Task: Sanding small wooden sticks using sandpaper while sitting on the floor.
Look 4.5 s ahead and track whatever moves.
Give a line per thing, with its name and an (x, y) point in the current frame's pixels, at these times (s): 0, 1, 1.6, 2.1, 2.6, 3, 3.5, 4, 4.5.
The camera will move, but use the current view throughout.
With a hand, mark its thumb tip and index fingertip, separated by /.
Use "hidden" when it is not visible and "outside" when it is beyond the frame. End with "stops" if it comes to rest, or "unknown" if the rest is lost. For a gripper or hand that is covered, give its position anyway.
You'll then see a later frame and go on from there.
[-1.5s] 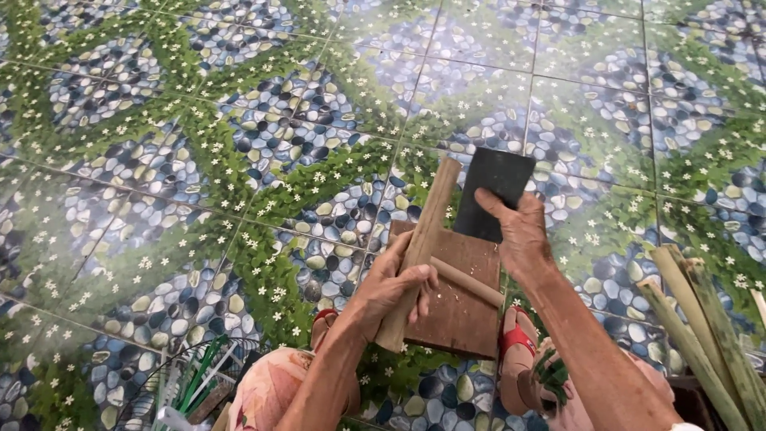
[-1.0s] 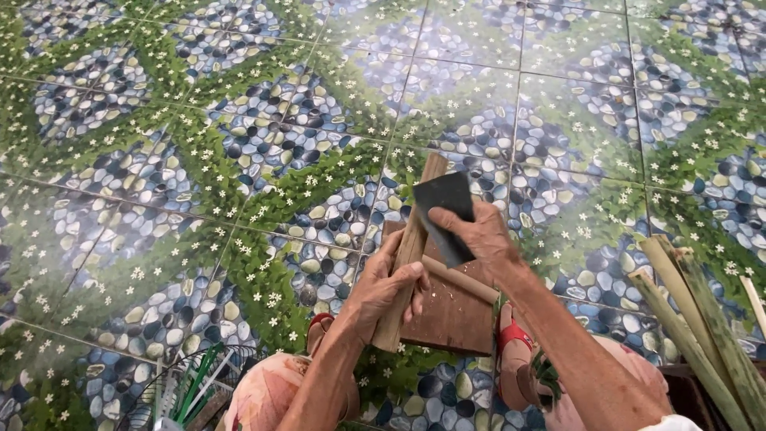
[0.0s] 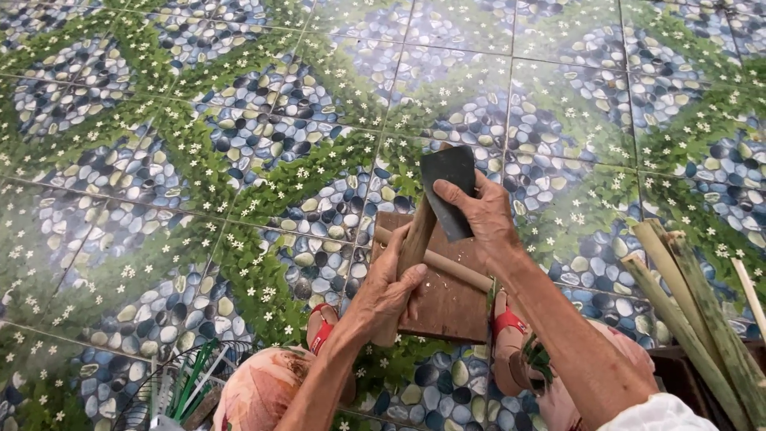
flat wooden stick: (413, 245) (406, 252) (404, 255) (412, 250) (411, 249) (416, 240) (355, 220) (349, 219) (436, 235)
dark sandpaper sheet: (450, 192) (442, 197) (437, 202) (445, 199) (449, 200) (470, 178) (410, 239) (431, 227) (496, 178)
left hand: (420, 261)/(418, 224) (415, 255)/(417, 246) (414, 256)/(416, 245) (418, 259)/(416, 245) (415, 256)/(413, 251) (414, 253)/(415, 256) (368, 220)/(355, 204) (333, 207)/(332, 198) (398, 263)/(400, 241)
right hand: (434, 180)/(450, 187) (414, 187)/(431, 194) (412, 196)/(433, 194) (417, 183)/(441, 180) (424, 192)/(460, 164) (447, 170)/(488, 140) (401, 238)/(410, 230) (415, 239)/(425, 227) (478, 179)/(491, 166)

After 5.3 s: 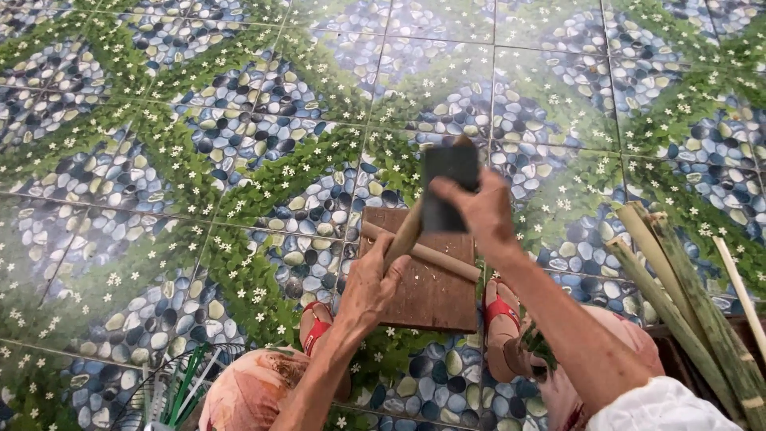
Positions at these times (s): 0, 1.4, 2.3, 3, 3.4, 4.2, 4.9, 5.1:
flat wooden stick: (407, 233) (407, 225) (391, 219) (325, 196) (323, 225) (347, 249) (379, 250) (380, 266)
dark sandpaper sheet: (450, 187) (467, 174) (451, 184) (382, 271) (389, 299) (414, 240) (413, 230) (436, 208)
left hand: (407, 256)/(403, 252) (404, 254)/(389, 255) (389, 235)/(403, 254) (359, 222)/(348, 206) (328, 214)/(320, 201) (350, 222)/(345, 212) (391, 239)/(394, 238) (405, 253)/(397, 266)
right hand: (412, 185)/(448, 175) (435, 166)/(459, 162) (440, 175)/(445, 171) (370, 269)/(373, 256) (364, 308)/(376, 295) (401, 242)/(404, 233) (392, 222)/(400, 216) (420, 199)/(428, 196)

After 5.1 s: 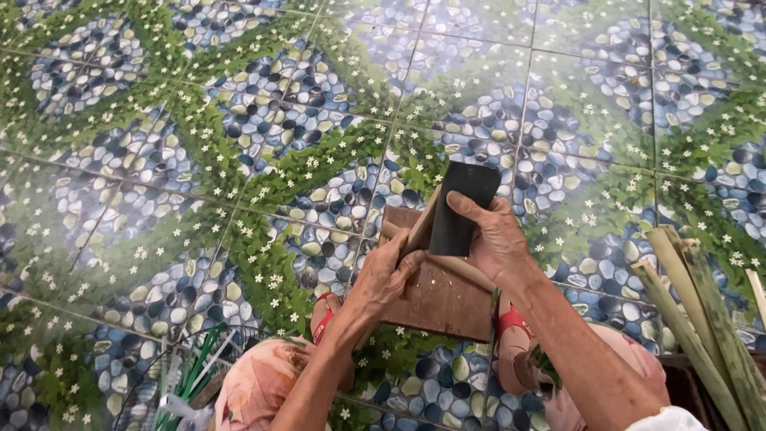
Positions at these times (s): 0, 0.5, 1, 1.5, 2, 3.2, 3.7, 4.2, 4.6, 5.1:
flat wooden stick: (401, 263) (401, 258) (395, 277) (397, 276) (387, 278) (388, 277) (388, 279) (430, 259) (437, 235) (396, 281)
dark sandpaper sheet: (462, 208) (465, 212) (467, 210) (465, 212) (459, 208) (457, 208) (459, 206) (475, 192) (500, 182) (467, 201)
left hand: (427, 252)/(418, 265) (422, 254)/(417, 269) (418, 256)/(430, 257) (416, 258)/(432, 252) (411, 245)/(423, 248) (417, 256)/(424, 261) (418, 254)/(427, 253) (440, 264)/(431, 278) (433, 259)/(424, 250) (427, 257)/(424, 256)
right hand: (446, 197)/(454, 195) (450, 196)/(460, 201) (453, 194)/(435, 177) (433, 188)/(444, 196) (445, 196)/(445, 187) (441, 193)/(435, 186) (441, 195)/(431, 182) (461, 177)/(459, 187) (491, 165)/(495, 165) (440, 191)/(447, 183)

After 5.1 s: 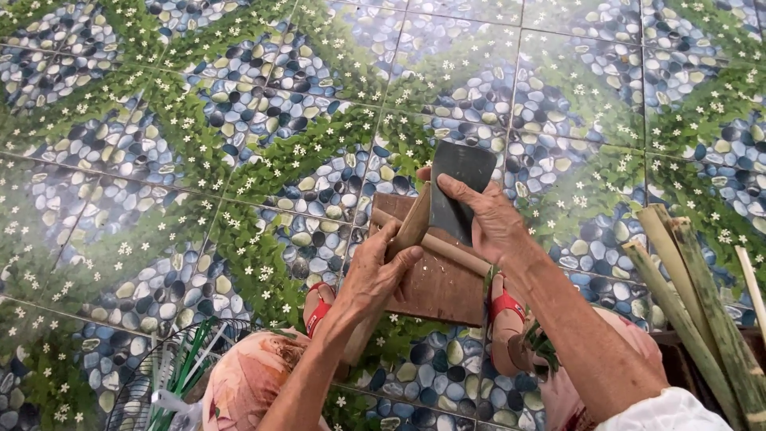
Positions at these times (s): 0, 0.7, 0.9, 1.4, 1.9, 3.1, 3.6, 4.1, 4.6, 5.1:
flat wooden stick: (389, 273) (384, 276) (381, 279) (392, 271) (414, 242) (418, 232) (429, 249) (423, 248) (421, 239) (422, 237)
dark sandpaper sheet: (460, 190) (449, 188) (453, 188) (447, 184) (465, 174) (437, 209) (456, 197) (460, 184) (448, 197) (450, 190)
left hand: (420, 248)/(417, 246) (415, 244)/(415, 243) (413, 243)/(416, 230) (418, 242)/(420, 233) (422, 250)/(424, 237) (419, 261)/(422, 219) (438, 273)/(436, 222) (427, 264)/(428, 218) stops
right hand: (433, 180)/(440, 171) (428, 178)/(429, 173) (433, 180)/(427, 171) (419, 171)/(425, 166) (440, 169)/(458, 154) (431, 209)/(426, 198) (449, 195)/(463, 168) (437, 184)/(479, 146) (439, 184)/(455, 188) (441, 177)/(452, 178)

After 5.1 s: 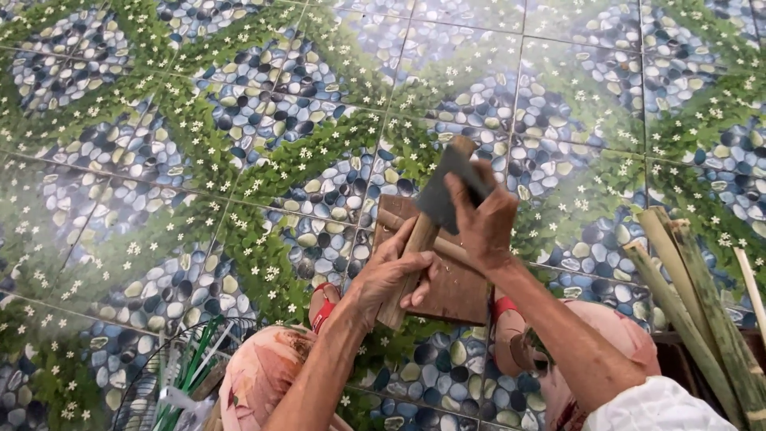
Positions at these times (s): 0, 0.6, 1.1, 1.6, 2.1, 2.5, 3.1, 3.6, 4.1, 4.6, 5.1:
flat wooden stick: (424, 233) (426, 232) (427, 236) (420, 235) (415, 240) (414, 242) (407, 255) (391, 253) (346, 222) (367, 230) (370, 233)
dark sandpaper sheet: (451, 188) (448, 195) (458, 185) (474, 170) (468, 173) (467, 174) (455, 181) (471, 174) (384, 303) (388, 299) (390, 296)
left hand: (427, 257)/(427, 215) (425, 259)/(427, 219) (426, 248)/(428, 217) (417, 244)/(424, 239) (408, 231)/(417, 247) (409, 234)/(419, 241) (410, 233)/(418, 240) (393, 220)/(403, 227) (329, 197)/(336, 193) (343, 205)/(356, 189) (346, 207)/(358, 193)
right hand: (442, 176)/(453, 176) (441, 180)/(449, 177) (445, 172)/(462, 174) (460, 161)/(475, 161) (451, 165)/(463, 174) (451, 166)/(463, 174) (439, 174)/(451, 174) (453, 173)/(463, 157) (377, 309)/(373, 291) (382, 300)/(396, 294) (383, 293)/(399, 291)

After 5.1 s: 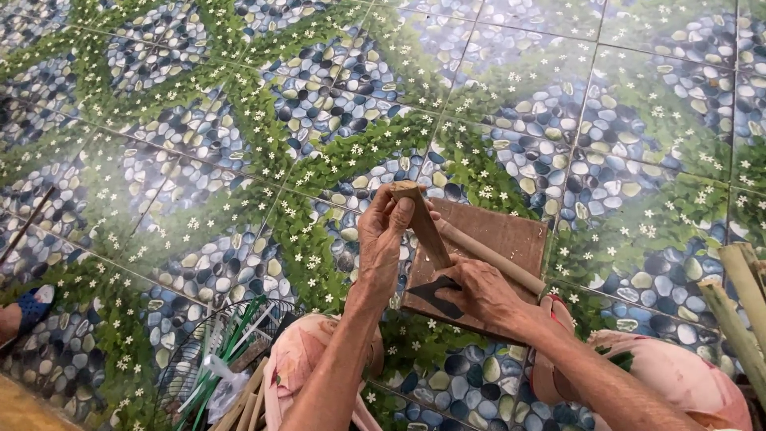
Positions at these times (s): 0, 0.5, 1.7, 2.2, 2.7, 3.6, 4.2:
flat wooden stick: (425, 229) (402, 233) (418, 220) (405, 208) (395, 207) (393, 200) (397, 214)
dark sandpaper sheet: (437, 296) (435, 325) (469, 244) (511, 213) (483, 228) (486, 230) (479, 231)
left hand: (405, 200)/(418, 187) (365, 184)/(383, 169) (407, 200)/(403, 187) (393, 200)/(387, 190) (390, 201)/(379, 192) (409, 209)/(400, 193) (405, 218)/(346, 200)
right hand: (430, 291)/(446, 291) (421, 335)/(423, 330) (462, 244)/(457, 235) (490, 208)/(496, 202) (474, 234)/(474, 226) (478, 235)/(473, 222) (465, 229)/(474, 230)

